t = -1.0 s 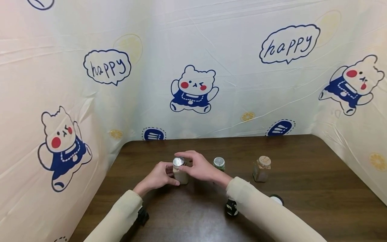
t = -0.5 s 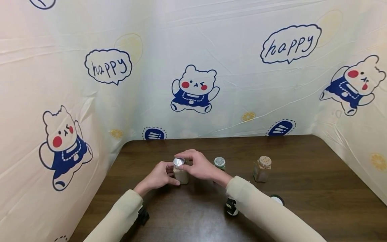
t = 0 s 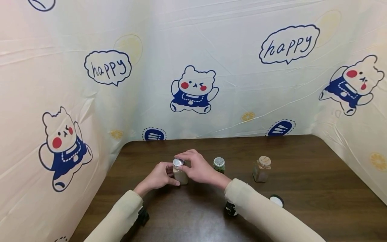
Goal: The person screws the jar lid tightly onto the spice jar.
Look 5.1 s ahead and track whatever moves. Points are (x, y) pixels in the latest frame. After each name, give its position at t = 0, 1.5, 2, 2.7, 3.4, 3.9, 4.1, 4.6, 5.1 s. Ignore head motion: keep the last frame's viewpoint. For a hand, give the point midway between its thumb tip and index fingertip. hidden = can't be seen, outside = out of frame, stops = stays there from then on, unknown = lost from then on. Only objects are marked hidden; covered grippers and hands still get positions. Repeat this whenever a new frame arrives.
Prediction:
left hand: (176, 177) (176, 177) (176, 176) (176, 177) (169, 171) (164, 171) (163, 171) (170, 173) (183, 180)
right hand: (171, 163) (170, 163) (170, 162) (174, 161) (178, 161) (182, 162) (185, 162) (190, 165) (195, 168)

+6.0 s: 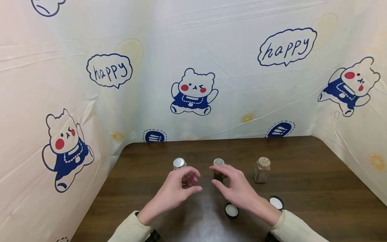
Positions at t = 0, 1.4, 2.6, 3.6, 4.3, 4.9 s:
left hand: (195, 184) (203, 185) (206, 177) (208, 174) stops
right hand: (205, 176) (214, 183) (221, 187) (221, 195) (222, 199) (222, 201)

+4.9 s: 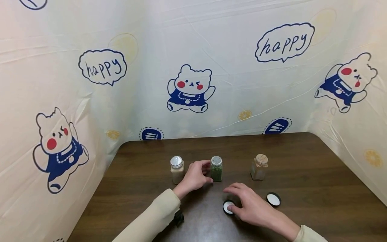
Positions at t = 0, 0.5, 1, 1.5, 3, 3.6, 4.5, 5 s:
black jar lid with white liner: (229, 208) (229, 208) (229, 208) (229, 207) (231, 208) (232, 208) (235, 204) (236, 202)
right hand: (220, 200) (220, 203) (220, 206) (219, 208) (222, 211) (223, 211) (227, 205) (229, 203)

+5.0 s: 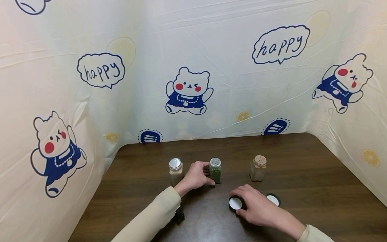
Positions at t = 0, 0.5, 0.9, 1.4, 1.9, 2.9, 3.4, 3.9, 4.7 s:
black jar lid with white liner: (235, 203) (236, 201) (237, 196) (238, 190) (237, 185) (234, 177) (233, 174) (232, 172) (230, 169)
right hand: (228, 204) (229, 202) (230, 197) (231, 191) (230, 186) (226, 178) (225, 176) (225, 173) (222, 170)

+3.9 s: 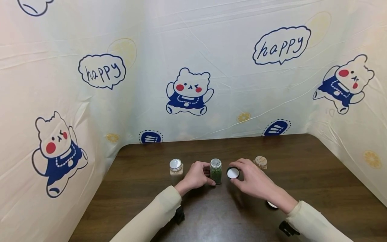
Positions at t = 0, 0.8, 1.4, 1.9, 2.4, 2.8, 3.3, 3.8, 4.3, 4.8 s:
black jar lid with white liner: (233, 173) (231, 170) (228, 169) (227, 168) (227, 168) (228, 167) (227, 165) (224, 163) (222, 163) (220, 163)
right hand: (225, 174) (223, 171) (220, 170) (220, 169) (219, 167) (218, 166) (217, 164) (215, 163) (213, 163) (211, 164)

